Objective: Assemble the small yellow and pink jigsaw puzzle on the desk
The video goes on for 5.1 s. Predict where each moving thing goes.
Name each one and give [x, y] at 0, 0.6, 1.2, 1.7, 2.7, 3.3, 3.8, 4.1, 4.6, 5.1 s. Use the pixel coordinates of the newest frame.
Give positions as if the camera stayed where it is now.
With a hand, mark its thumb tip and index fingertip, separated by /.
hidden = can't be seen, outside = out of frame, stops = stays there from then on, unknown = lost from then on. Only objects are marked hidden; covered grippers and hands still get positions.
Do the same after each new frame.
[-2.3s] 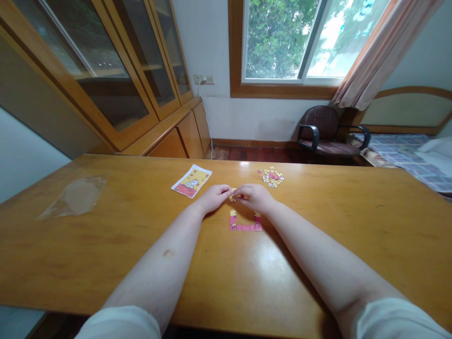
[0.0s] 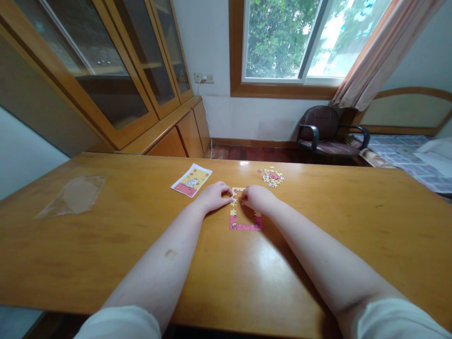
left hand: [233, 200]/[231, 197] [232, 195]/[231, 193] [237, 206]/[237, 207] [234, 197]/[232, 198] [234, 213]/[234, 201] stops
right hand: [243, 203]/[243, 202] [243, 206]/[241, 203] [241, 208]/[241, 204] [239, 198]/[239, 196] [238, 205]/[238, 206] [237, 205]/[239, 206] [237, 207]/[236, 208] [236, 207]/[235, 209] [243, 197]/[240, 196] [254, 197]/[253, 192]

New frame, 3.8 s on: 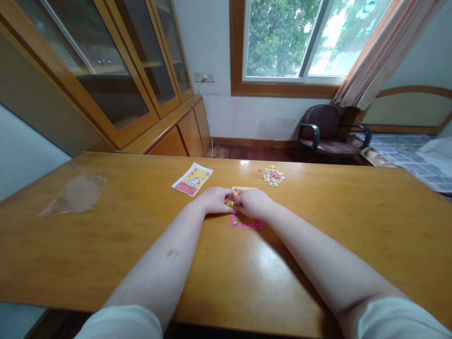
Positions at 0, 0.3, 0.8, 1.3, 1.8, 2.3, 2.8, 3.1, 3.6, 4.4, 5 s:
yellow and pink puzzle border: [246, 212] [246, 212] [246, 212] [246, 212] [245, 208] [245, 204] [245, 201] [249, 202] [264, 218] [264, 224] [264, 224]
pile of loose puzzle pieces: [273, 175] [273, 175] [273, 175] [273, 175] [273, 175] [273, 175] [273, 175] [273, 175] [270, 178] [263, 183] [263, 183]
left hand: [236, 212]/[234, 203] [236, 212]/[234, 203] [235, 210]/[234, 200] [234, 211]/[234, 201] [236, 221]/[241, 186] [237, 216]/[240, 187] [243, 201]/[239, 183] [250, 207]/[246, 187] [266, 222]/[260, 198] [257, 203]/[251, 199] [251, 185]/[253, 176]
right hand: [238, 206]/[236, 208] [237, 206]/[236, 208] [244, 196]/[241, 196] [254, 196]/[254, 191] [248, 224]/[252, 193] [242, 224]/[250, 196] [242, 218]/[250, 191] [270, 185]/[274, 175] [259, 179]/[262, 164] [268, 169]/[262, 164] [275, 169]/[269, 170]

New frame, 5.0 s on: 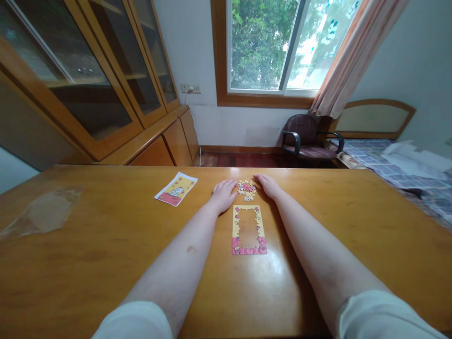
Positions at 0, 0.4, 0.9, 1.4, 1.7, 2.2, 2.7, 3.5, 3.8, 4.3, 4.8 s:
left hand: [236, 192]/[237, 183] [234, 193]/[238, 188] [240, 191]/[241, 184] [230, 190]/[233, 190] [227, 189]/[228, 190] [237, 195]/[242, 194] [236, 194]/[240, 192] stops
right hand: [258, 176]/[253, 177] [252, 189]/[252, 185] [250, 187]/[251, 189] [248, 192]/[247, 192] [248, 194]/[247, 193] [249, 197]/[248, 194] [251, 191]/[250, 192] [257, 189]/[254, 186] stops

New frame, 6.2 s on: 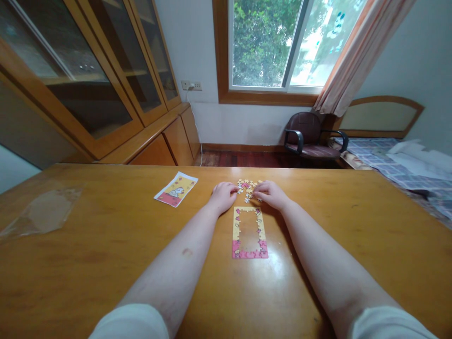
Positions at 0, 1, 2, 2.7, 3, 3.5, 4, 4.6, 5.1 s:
left hand: [235, 193]/[239, 191] [235, 193]/[238, 191] [235, 193]/[239, 191] [247, 206]/[250, 194] [247, 207]/[250, 193] [247, 206]/[250, 193] [247, 205]/[248, 193] [244, 202]/[249, 197] [233, 194]/[235, 196]
right hand: [253, 194]/[252, 198] [255, 188]/[260, 199] [262, 183]/[257, 185] [257, 188]/[253, 193] [258, 185]/[256, 191] [257, 190]/[252, 192] [260, 184]/[256, 188] [254, 191]/[253, 194] [256, 195]/[256, 196]

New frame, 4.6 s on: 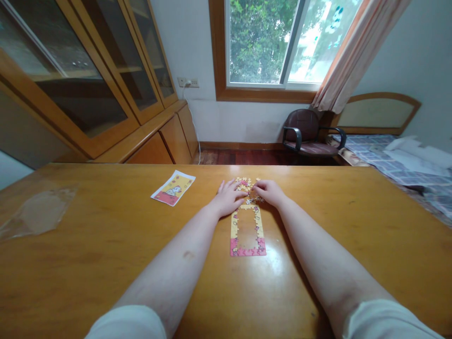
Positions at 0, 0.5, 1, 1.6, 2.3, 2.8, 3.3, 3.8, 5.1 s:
left hand: [243, 200]/[247, 195] [231, 192]/[233, 194] [231, 191]/[236, 190] [235, 194]/[241, 191] [235, 193]/[240, 192] [236, 194]/[241, 191] [237, 193]/[239, 188] [237, 194]/[238, 187] [238, 196]/[244, 192]
right hand: [253, 189]/[251, 192] [254, 193]/[254, 194] [250, 189]/[249, 190] [245, 198]/[242, 190] [249, 191]/[247, 192] [249, 191]/[249, 195] [247, 193]/[244, 193] [253, 184]/[253, 187] [249, 192]/[245, 189]

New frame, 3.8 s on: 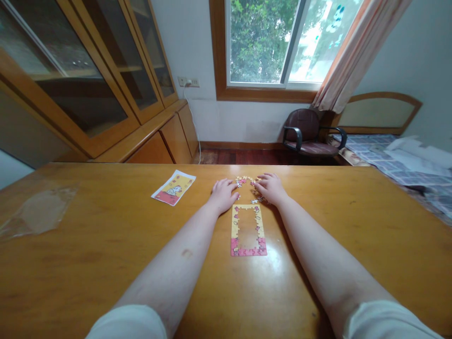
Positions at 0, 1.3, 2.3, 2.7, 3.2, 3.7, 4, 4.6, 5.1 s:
right hand: [253, 184]/[253, 187] [249, 192]/[246, 189] [259, 182]/[261, 189] [255, 185]/[255, 189] [248, 193]/[245, 188] [250, 187]/[249, 186] [241, 194]/[241, 178] [243, 193]/[241, 186] [244, 193]/[240, 188]

